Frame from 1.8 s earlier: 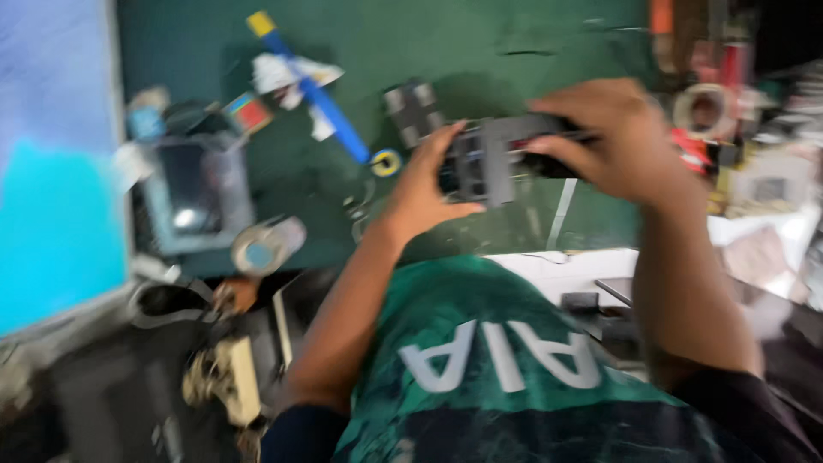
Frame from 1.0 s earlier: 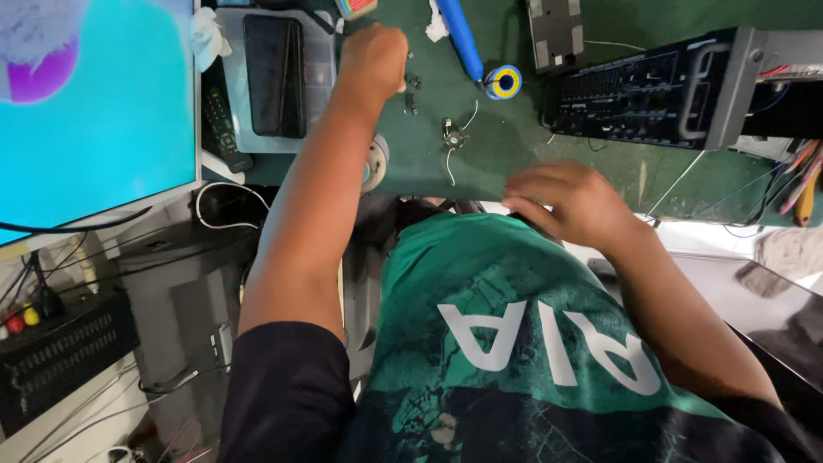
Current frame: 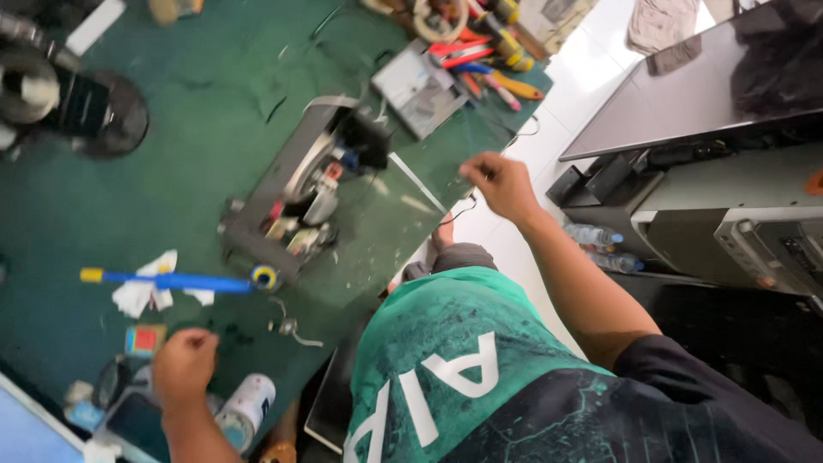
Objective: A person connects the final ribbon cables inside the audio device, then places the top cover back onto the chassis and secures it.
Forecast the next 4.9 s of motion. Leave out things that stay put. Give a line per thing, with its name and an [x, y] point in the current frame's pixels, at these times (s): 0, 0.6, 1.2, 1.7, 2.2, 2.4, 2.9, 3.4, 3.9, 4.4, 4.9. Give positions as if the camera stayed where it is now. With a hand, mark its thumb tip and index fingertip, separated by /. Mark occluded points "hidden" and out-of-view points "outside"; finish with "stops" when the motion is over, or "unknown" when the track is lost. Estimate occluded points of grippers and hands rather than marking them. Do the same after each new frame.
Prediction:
black open amplifier chassis: [306, 190] [306, 190] [306, 190] [306, 190] [306, 190] [306, 190] [313, 180] [320, 175] [316, 181] [314, 184] [297, 205]
long screwdriver with yellow and black handle: hidden outside [441, 194] [425, 214] [408, 145] [379, 124] [210, 112] [146, 145] [130, 183] [112, 190] [45, 183]
small dark screw: hidden hidden [237, 277] [227, 298] [188, 257] [211, 225] [169, 292] [154, 294] hidden hidden hidden
left hand: [213, 342]/[211, 343] [260, 327]/[252, 328] [253, 304]/[256, 291] [225, 310]/[227, 304] [191, 281]/[197, 261] [214, 248]/[213, 234] [309, 281]/[197, 231] [319, 271]/[229, 225] [316, 274]/[237, 226] [321, 272]/[242, 224] [314, 267]/[244, 215]
right hand: [465, 176]/[466, 181] [512, 50]/[518, 40] [517, 186]/[508, 163] [494, 217]/[486, 192] [498, 161]/[485, 102] [366, 180]/[338, 113] [177, 176]/[192, 152] [130, 218]/[145, 197] [107, 252]/[121, 225] [78, 250]/[120, 214] [62, 266]/[120, 225]

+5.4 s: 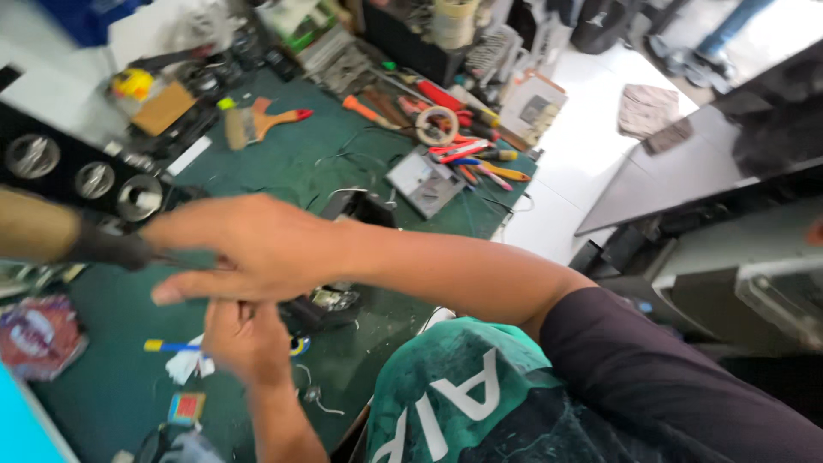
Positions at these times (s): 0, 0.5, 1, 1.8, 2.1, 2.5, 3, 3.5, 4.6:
black open amplifier chassis: [337, 277] [337, 277] [337, 277] [329, 264] [327, 275] [329, 282] [296, 238] [312, 245] [325, 239]
long screwdriver with yellow and black handle: [148, 255] [148, 258] [164, 250] [442, 125] [477, 165] [483, 150] stops
left hand: [260, 288]/[252, 283] [269, 285]/[256, 290] [256, 295]/[259, 268] [316, 330]/[287, 301] [344, 339]/[256, 323] [359, 337]/[318, 318] [310, 283]/[286, 286] [280, 265]/[291, 285] [307, 321]/[296, 318]
right hand: [167, 305]/[153, 273] [173, 294]/[205, 263] [166, 285]/[194, 260] [446, 153]/[430, 152] [484, 181]/[483, 164] [418, 240]/[412, 217] [350, 217]/[352, 207] [333, 201]/[347, 202] [679, 254]/[687, 261]

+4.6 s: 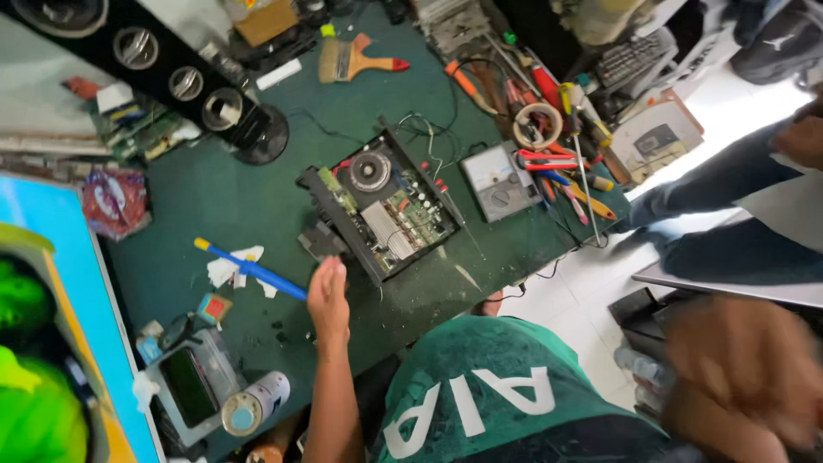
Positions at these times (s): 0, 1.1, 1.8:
thin black wire: [521, 289] hidden [488, 290]
left hand: [340, 273]/[331, 264] [394, 332]/[376, 305] [392, 330]/[374, 303]
right hand: [783, 403]/[793, 419] [469, 288]/[466, 281] [471, 280]/[468, 275]

